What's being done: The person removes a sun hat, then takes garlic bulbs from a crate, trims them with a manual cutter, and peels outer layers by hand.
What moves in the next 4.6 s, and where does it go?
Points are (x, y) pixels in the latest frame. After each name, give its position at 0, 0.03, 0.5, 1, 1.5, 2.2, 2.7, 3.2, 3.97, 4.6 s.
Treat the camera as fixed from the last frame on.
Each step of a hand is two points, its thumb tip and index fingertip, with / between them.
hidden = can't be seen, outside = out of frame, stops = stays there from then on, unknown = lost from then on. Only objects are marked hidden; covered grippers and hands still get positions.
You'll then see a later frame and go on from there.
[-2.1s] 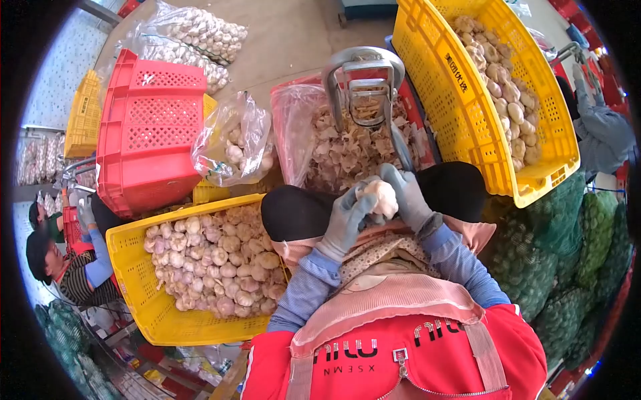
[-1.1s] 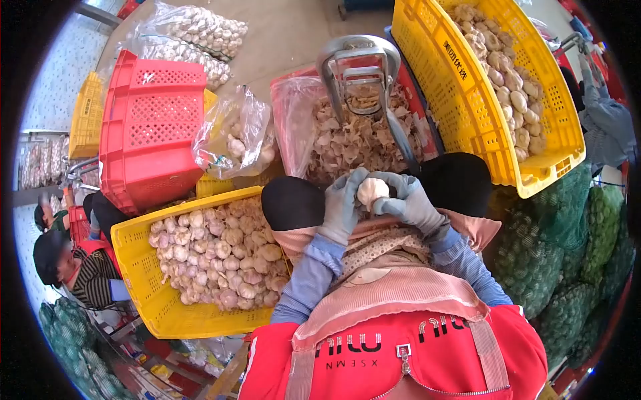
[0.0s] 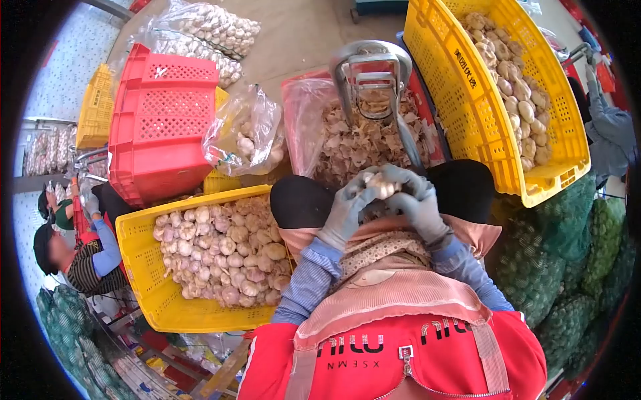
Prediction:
garlic bulb: (381, 185) (380, 184) (292, 145) hidden hidden hidden hidden hidden hidden hidden
garlic bulb: hidden hidden hidden hidden hidden (350, 185) (368, 137) (373, 133) (377, 174) (370, 156)
left hand: (377, 190)/(378, 172) (378, 192)/(376, 170) (288, 153)/(262, 121) (251, 233)/(245, 225) (281, 260)/(272, 243) (356, 202)/(340, 159) (374, 151)/(364, 122) (383, 142)/(377, 126) (388, 184)/(372, 142) (372, 164)/(343, 114)
right hand: (394, 191)/(389, 172) (397, 189)/(391, 169) (387, 178)/(380, 176) (376, 179)/(372, 177) (373, 191)/(371, 189) (363, 179)/(350, 185) (405, 161)/(397, 159) (413, 160)/(406, 170) (387, 165)/(378, 156) (409, 154)/(404, 145)

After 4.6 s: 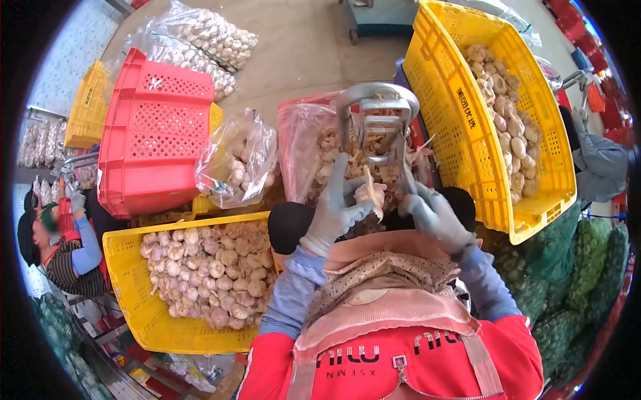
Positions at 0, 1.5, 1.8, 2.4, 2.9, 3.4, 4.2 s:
garlic bulb: (370, 196) (283, 175) hidden hidden hidden hidden hidden
garlic bulb: hidden hidden hidden (247, 261) (324, 229) (364, 182) (378, 175)
left hand: (371, 204)/(345, 152) (243, 193)/(216, 169) (198, 226)/(193, 223) (256, 263)/(239, 253) (340, 248)/(318, 207) (371, 192)/(361, 163) (381, 193)/(383, 172)
right hand: (409, 199)/(403, 187) (291, 193)/(286, 144) (247, 173)/(243, 146) (343, 241)/(341, 227) (337, 230)/(327, 219) (408, 197)/(401, 203) (397, 195)/(402, 180)

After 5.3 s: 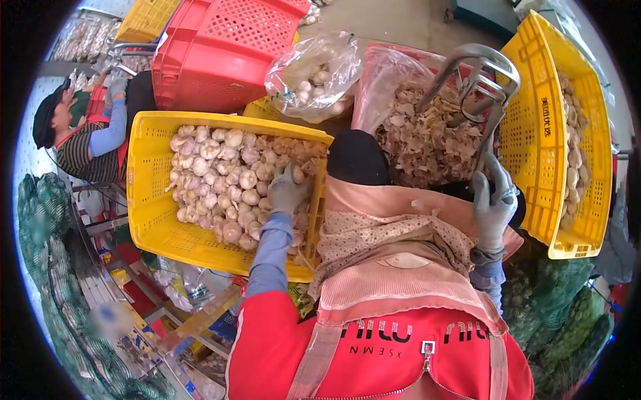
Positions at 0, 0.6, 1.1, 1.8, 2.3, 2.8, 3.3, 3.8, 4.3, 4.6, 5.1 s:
garlic bulb: (296, 175) (430, 147) (449, 134) (454, 184) (446, 173) (446, 155) (461, 134) (461, 130) (449, 163) (335, 48) hidden
metal garlic cutter lever: (488, 145) (506, 167) (480, 138) (474, 151) (474, 151) (480, 144) (489, 153) (477, 142) (485, 151) stops
left hand: (307, 180)/(295, 161) (438, 155)/(421, 116) (451, 146)/(446, 113) (440, 155)/(451, 166) (450, 191)/(445, 145) (450, 175)/(444, 137) (468, 152)/(456, 117) (462, 142)/(455, 115) (422, 140)/(427, 151) (288, 91)/(268, 73) (305, 189)/(301, 174)
right hand: (484, 174)/(489, 156) (521, 177)/(495, 167) (478, 159)/(493, 142) (451, 197)/(470, 179) (461, 174)/(462, 159) (483, 158)/(500, 139) (488, 183)/(480, 179) (468, 163)/(478, 145) (463, 167)/(449, 156) (340, 60)/(347, 36) (401, 169)/(400, 158)

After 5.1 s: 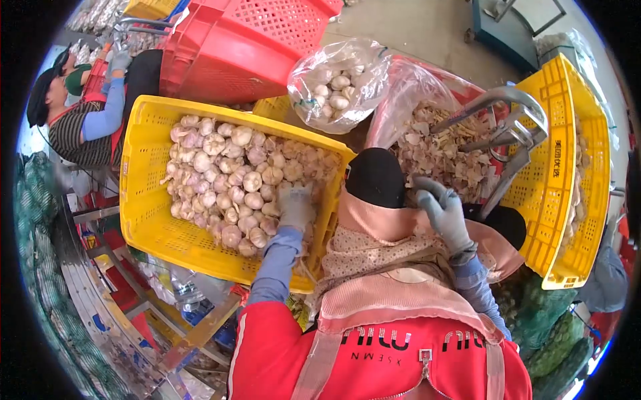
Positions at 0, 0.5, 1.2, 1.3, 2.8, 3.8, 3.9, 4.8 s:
garlic bulb: hidden hidden (304, 198) (304, 197) (489, 168) (458, 187) (457, 185) (474, 168)
metal garlic cutter lever: (503, 183) (503, 183) (503, 183) (503, 183) (510, 185) (503, 188) (520, 195) (498, 177)
left hand: (313, 198)/(310, 182) (404, 212)/(407, 171) (306, 211)/(297, 188) (309, 207)/(300, 183) (494, 179)/(486, 156) (455, 170)/(459, 183) (450, 166)/(459, 179) (467, 168)/(474, 163)
right hand: (421, 194)/(419, 182) (441, 226)/(443, 186) (579, 222)/(587, 207) (551, 209)/(557, 192) (508, 214)/(495, 217) (499, 215)/(494, 203) (509, 231)/(496, 229) (482, 195)/(491, 188)

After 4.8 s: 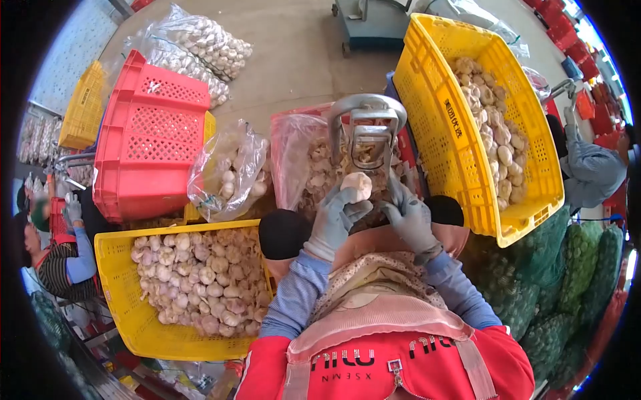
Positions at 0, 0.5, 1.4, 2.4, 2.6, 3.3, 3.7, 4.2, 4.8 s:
garlic bulb: (357, 187) (375, 231) (388, 241) hidden hidden hidden hidden hidden hidden
garlic bulb: hidden hidden hidden hidden hidden (316, 239) (337, 231) (332, 197) (361, 183)
left hand: (347, 192)/(357, 181) (371, 236)/(373, 217) (376, 245)/(381, 238) (178, 226)/(161, 219) (215, 265)/(202, 257) (323, 245)/(314, 223) (335, 232)/(332, 223) (327, 204)/(328, 179) (377, 196)/(357, 171)
right hand: (384, 203)/(393, 191) (403, 228)/(401, 221) (396, 216)/(373, 230) (329, 201)/(316, 201) (360, 216)/(353, 216) (331, 236)/(314, 214) (346, 212)/(331, 205) (364, 213)/(384, 171) (404, 210)/(392, 209)

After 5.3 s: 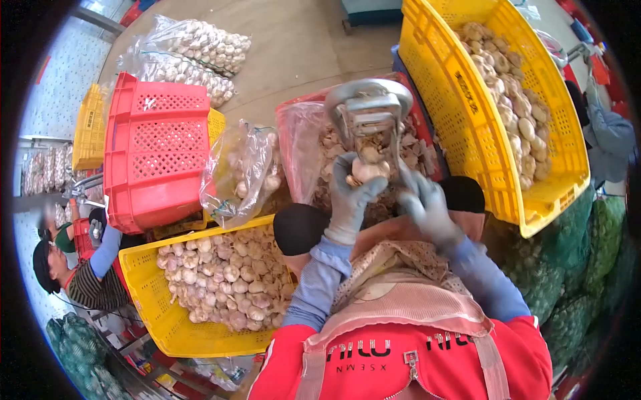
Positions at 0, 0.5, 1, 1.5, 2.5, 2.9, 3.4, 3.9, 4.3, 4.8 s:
garlic bulb: (370, 169) (395, 227) (392, 219) (365, 198) (383, 208) (377, 218) (256, 188) hidden hidden hidden
metal garlic cutter lever: (399, 165) (408, 175) stops
left hand: (385, 179)/(363, 156) (385, 226)/(385, 221) (375, 209)/(331, 169) (372, 210)/(359, 175) (385, 217)/(382, 182) (358, 203)/(356, 191) (250, 206)/(241, 189) (245, 279)/(235, 275) (270, 295)/(254, 285) (254, 285)/(241, 281)
right hand: (399, 194)/(400, 174) (390, 242)/(392, 209) (410, 206)/(388, 212) (417, 175)/(419, 153) (402, 213)/(392, 199) (394, 213)/(374, 206) (258, 198)/(257, 146) (311, 211)/(307, 199) (350, 230)/(347, 221) (369, 239)/(366, 226)

